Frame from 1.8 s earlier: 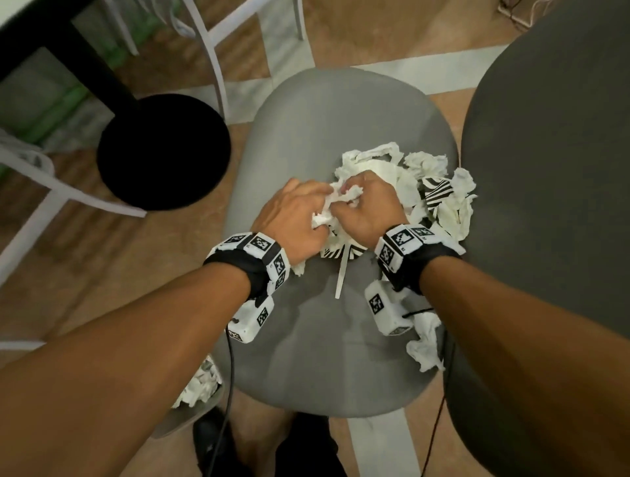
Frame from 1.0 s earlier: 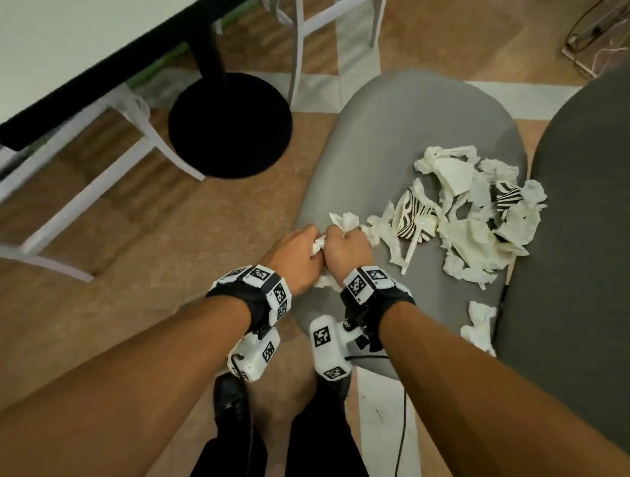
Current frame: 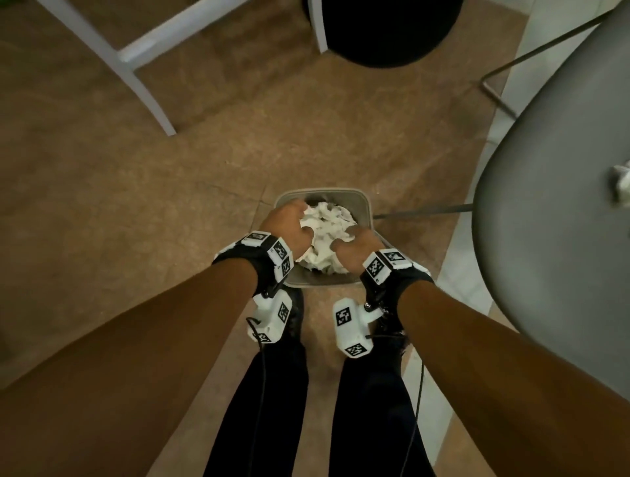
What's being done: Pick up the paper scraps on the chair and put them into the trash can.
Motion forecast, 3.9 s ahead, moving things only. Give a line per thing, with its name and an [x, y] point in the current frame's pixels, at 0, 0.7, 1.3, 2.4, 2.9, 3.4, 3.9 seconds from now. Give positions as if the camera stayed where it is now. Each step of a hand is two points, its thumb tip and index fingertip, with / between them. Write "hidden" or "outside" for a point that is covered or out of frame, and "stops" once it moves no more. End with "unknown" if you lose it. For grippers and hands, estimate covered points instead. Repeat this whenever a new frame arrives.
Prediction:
crushed zebra-striped paper cup: outside outside outside outside [516, 175] [325, 233] [354, 224]
flattened white paper cup: outside outside outside outside [570, 131] [348, 230] [381, 227]
left hand: [308, 228]/[305, 205] [576, 155]/[590, 125] outside outside [482, 224]/[472, 142] [329, 268]/[309, 203] [379, 175]/[379, 150]
right hand: [335, 241]/[340, 230] outside/[618, 165] outside outside [535, 167]/[579, 125] [328, 261]/[362, 225] [401, 191]/[396, 186]

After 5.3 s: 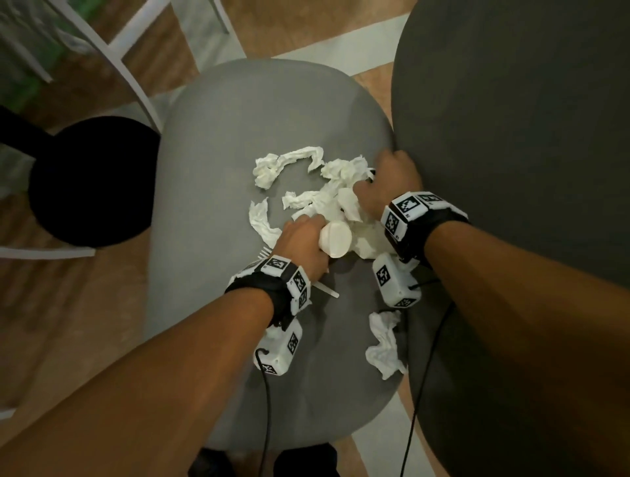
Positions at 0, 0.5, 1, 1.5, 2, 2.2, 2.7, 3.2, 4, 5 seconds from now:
crushed white paper cup: [335, 239] [290, 225] [166, 303] [75, 426] [121, 443] hidden hidden hidden hidden hidden
crushed zebra-striped paper cup: [371, 177] [333, 191] [202, 300] [110, 428] [142, 421] [134, 439] [150, 462] stops
white plastic fork: [317, 285] [317, 285] [317, 285] [317, 285] [317, 285] [317, 285] [317, 285] [243, 247] [107, 324] hidden
white plastic fork: hidden [317, 279] [317, 279] [317, 279] hidden hidden hidden [276, 252] [152, 307] [134, 412]
twisted white paper strip: [263, 222] [263, 222] [263, 222] [263, 222] [263, 222] [263, 222] [199, 277] [199, 277] [127, 334] [135, 408]
small twisted white tissue: hidden [288, 301] [288, 301] [288, 301] [288, 301] [288, 301] [289, 288] [289, 275] [149, 339] [138, 432]
left hand: [324, 252]/[326, 238] [280, 248]/[278, 231] [159, 332]/[155, 314] [73, 447]/[70, 430] [112, 464]/[118, 434] [83, 451]/[98, 428] [176, 318]/[161, 281] [227, 279]/[225, 250] [98, 365]/[107, 356] [116, 446]/[121, 424]
right hand: [364, 182]/[380, 167] [343, 171]/[345, 143] [182, 266]/[178, 249] [51, 417]/[48, 412] [106, 457]/[133, 428] [98, 440]/[110, 431] [181, 287]/[175, 283] [289, 286]/[301, 258] [138, 357]/[149, 347] [144, 438]/[151, 426]

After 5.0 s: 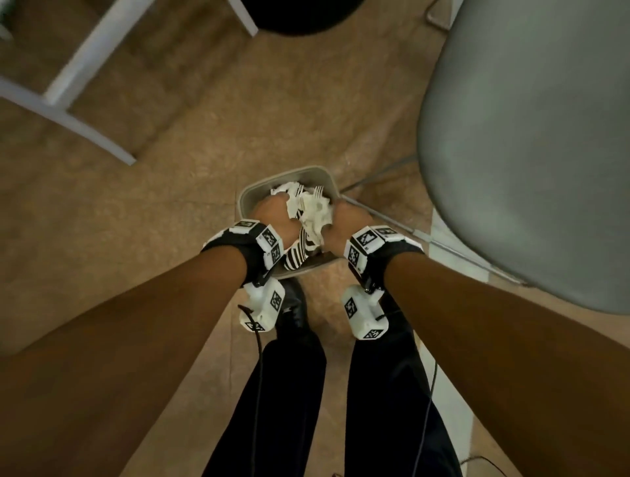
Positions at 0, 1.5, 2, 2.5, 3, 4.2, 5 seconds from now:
bunch of white paper scraps: hidden outside outside outside [503, 52] [314, 207] hidden
small crumpled white paper scrap: hidden hidden hidden [627, 39] [627, 39] [627, 39] [548, 90]
left hand: [294, 217]/[294, 201] outside outside outside [538, 22]/[535, 37] [307, 207]/[303, 179] [628, 59]/outside
right hand: [329, 222]/[328, 218] outside outside outside [511, 46]/[496, 71] [317, 192]/[322, 199] outside

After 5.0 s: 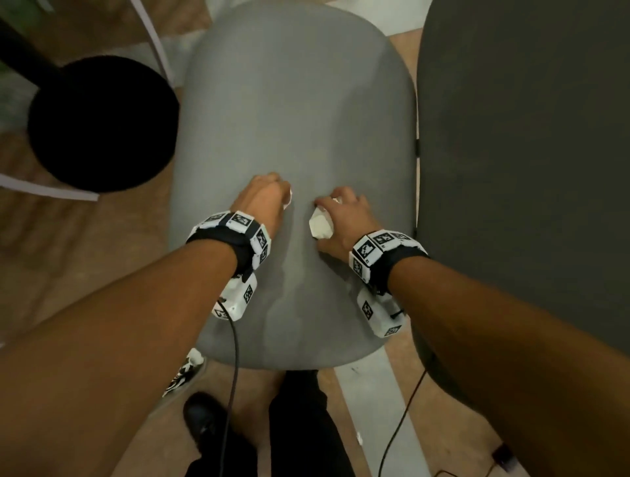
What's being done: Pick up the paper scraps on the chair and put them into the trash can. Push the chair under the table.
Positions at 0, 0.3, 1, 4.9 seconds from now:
small crumpled white paper scrap: [287, 198] [214, 246] [147, 348] hidden
squashed white paper cup: [322, 222] [230, 252] [138, 352] hidden
left hand: [274, 203]/[285, 202] [188, 256]/[189, 241] [111, 379]/[120, 364] unknown
right hand: [319, 243]/[318, 206] [215, 276]/[237, 234] [143, 369]/[136, 352] unknown

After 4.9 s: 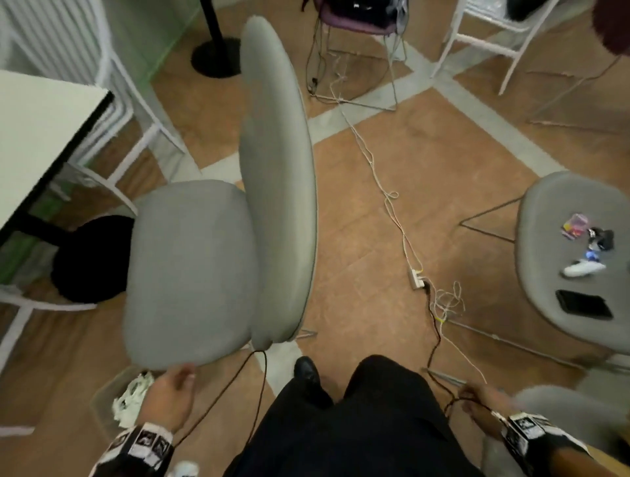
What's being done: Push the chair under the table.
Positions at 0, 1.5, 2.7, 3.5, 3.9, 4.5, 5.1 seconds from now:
gray padded chair: [195, 270] [276, 185] [240, 178] [128, 166] [50, 154] outside [13, 154]

